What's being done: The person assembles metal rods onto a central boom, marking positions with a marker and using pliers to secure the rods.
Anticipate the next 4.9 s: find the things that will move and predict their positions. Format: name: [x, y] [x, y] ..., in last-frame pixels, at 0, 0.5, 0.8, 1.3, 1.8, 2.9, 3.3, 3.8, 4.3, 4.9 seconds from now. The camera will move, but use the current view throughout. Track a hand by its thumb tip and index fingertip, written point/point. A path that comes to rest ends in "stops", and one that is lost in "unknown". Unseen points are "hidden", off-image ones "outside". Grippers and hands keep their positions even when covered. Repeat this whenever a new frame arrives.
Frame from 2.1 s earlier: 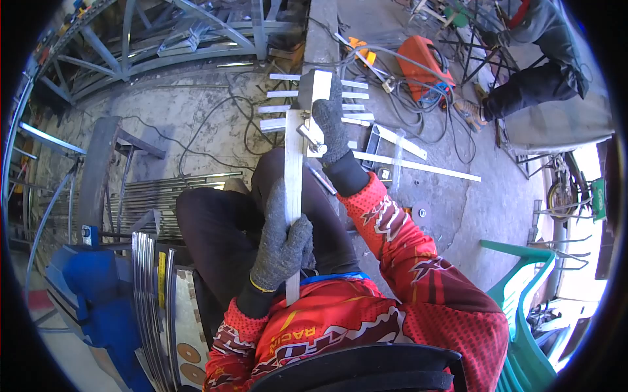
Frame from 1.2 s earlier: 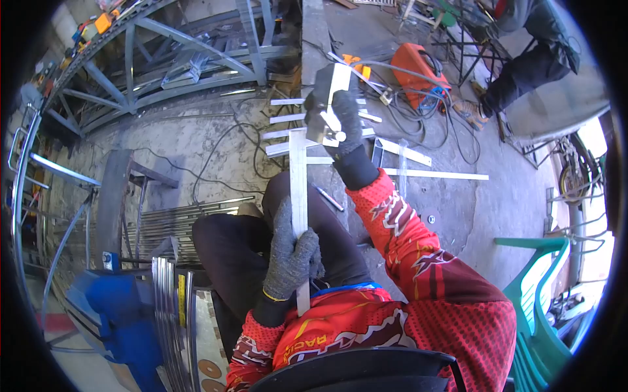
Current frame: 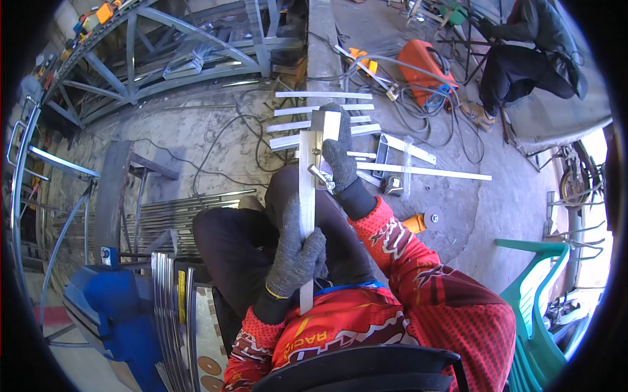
aluminium square tube: [307, 214] [305, 214] [308, 205] [248, 145] [257, 163] [285, 223] [283, 230] [301, 202] [290, 217] [278, 231]
steel jig block with bolts: [326, 139] [321, 140] [331, 112] [274, 229] [289, 250] [304, 257] stops
white marker pen: [334, 194] [334, 194] [334, 194] [334, 194] [334, 194] [315, 199] [305, 202] hidden hidden [334, 159]
left hand: [319, 235]/[298, 197] [318, 235]/[298, 197] [320, 231]/[301, 191] [256, 149]/[245, 119] [243, 137]/[264, 141] [276, 195]/[294, 190] [288, 201]/[302, 207] [308, 211]/[312, 224] [300, 213]/[305, 226] [278, 234]/[273, 237]
right hand: [315, 148]/[319, 124] [311, 167]/[321, 143] [341, 105]/[332, 100] [276, 218]/[260, 210] [296, 249]/[275, 229] [334, 178]/[336, 180] [303, 206]/[291, 194] [317, 208]/[311, 197] [362, 154]/[359, 147] [329, 173]/[329, 168]

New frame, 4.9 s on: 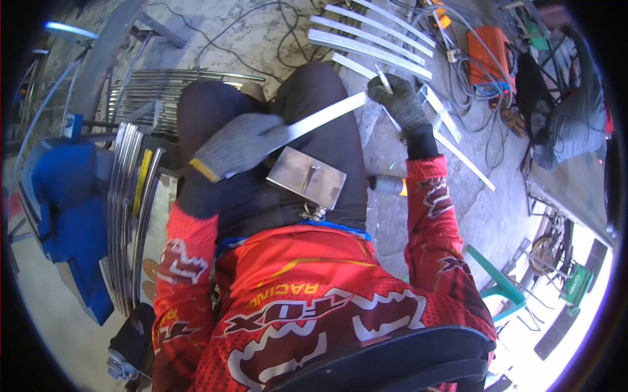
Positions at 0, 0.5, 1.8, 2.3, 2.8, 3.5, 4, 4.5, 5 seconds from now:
aluminium square tube: [289, 133] [311, 119] [318, 114] [317, 114] hidden hidden [317, 115] stops
white marker pen: [384, 80] [400, 96] [367, 115] stops
left hand: [289, 137]/[278, 138] [266, 125]/[263, 132] [271, 126]/[258, 138] [272, 126]/[258, 138] unknown
right hand: [371, 93]/[372, 88] [400, 92]/[398, 66] [342, 115]/[340, 111] [337, 119]/[338, 111] stops

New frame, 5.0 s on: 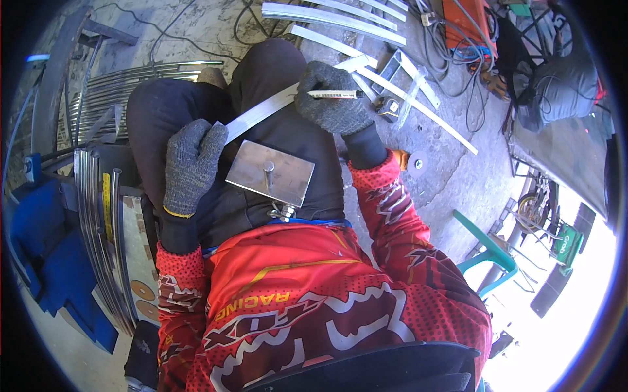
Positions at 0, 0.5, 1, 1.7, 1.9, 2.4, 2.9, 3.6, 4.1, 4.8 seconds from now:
aluminium square tube: [275, 103] [275, 103] [276, 103] [279, 101] [280, 101] [261, 116] [258, 119] [260, 117] [263, 112] [257, 119]
white marker pen: [334, 94] [331, 95] [331, 94] [371, 83] [375, 85] [306, 110] [299, 117] [303, 113] [313, 104] [297, 116]
left hand: [223, 127]/[212, 142] [224, 127]/[213, 142] [223, 127]/[212, 142] [222, 123]/[230, 127] [222, 118]/[230, 129] [230, 127]/[231, 112] [225, 124]/[230, 115] [228, 127]/[230, 112] [221, 114]/[230, 123] [223, 119]/[229, 118]
right hand: [298, 103]/[304, 93] [296, 104]/[301, 92] [296, 104]/[301, 91] [325, 77]/[335, 75] [325, 78]/[334, 75] [272, 115]/[267, 112] [264, 131]/[267, 121] [264, 126]/[269, 118] [284, 106]/[282, 99] [263, 131]/[266, 124]

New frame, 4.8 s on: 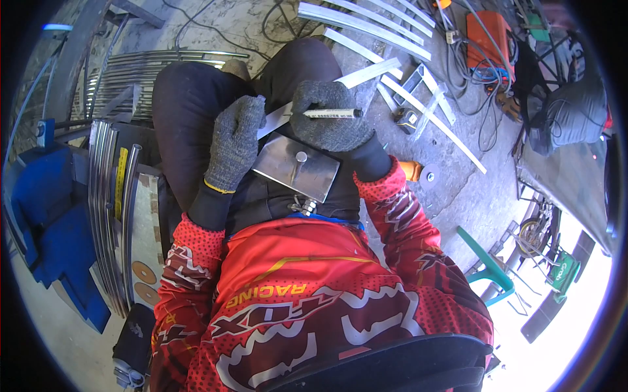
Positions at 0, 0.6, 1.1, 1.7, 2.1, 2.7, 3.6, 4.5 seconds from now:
aluminium square tube: [289, 112] [290, 111] [290, 107] [279, 106] [279, 104] [278, 105] [279, 104] [264, 103]
white marker pen: [332, 114] [335, 111] [395, 92] [384, 90] [377, 92] [373, 93] [372, 92] [401, 73]
left hand: [257, 107]/[262, 108] [255, 102]/[261, 112] [237, 105]/[246, 119] [183, 113]/[195, 135] [180, 115]/[191, 128] [179, 115]/[190, 127] [182, 115]/[192, 123] [163, 110]/[173, 120]
right hand: [296, 124]/[301, 117] [298, 119]/[302, 113] [352, 83]/[361, 83] [344, 83]/[354, 83] [341, 89]/[349, 88] [337, 93]/[348, 90] [336, 93]/[346, 91] [374, 58]/[375, 55]

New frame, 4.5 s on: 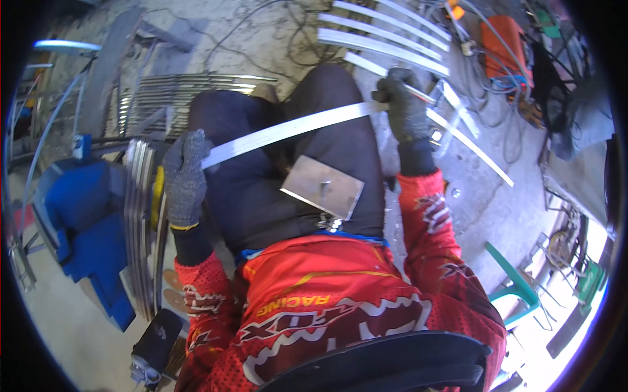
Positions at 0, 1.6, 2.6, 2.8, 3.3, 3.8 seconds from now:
aluminium square tube: [289, 128] [298, 123] [322, 61] [365, 6] [402, 10] [404, 12]
white marker pen: [416, 93] [373, 186] [394, 135] [385, 133] [375, 129] [371, 134]
left hand: [197, 135]/[207, 144] [333, 199]/[330, 184] [288, 73]/[293, 56] [336, 10]/[339, 1] [394, 11]/[400, 5] [375, 26]/[377, 20]
right hand: [389, 80]/[390, 77] [374, 186]/[359, 170] [388, 121]/[383, 113] [375, 123]/[372, 115] [361, 128]/[360, 115] [359, 131]/[358, 122]

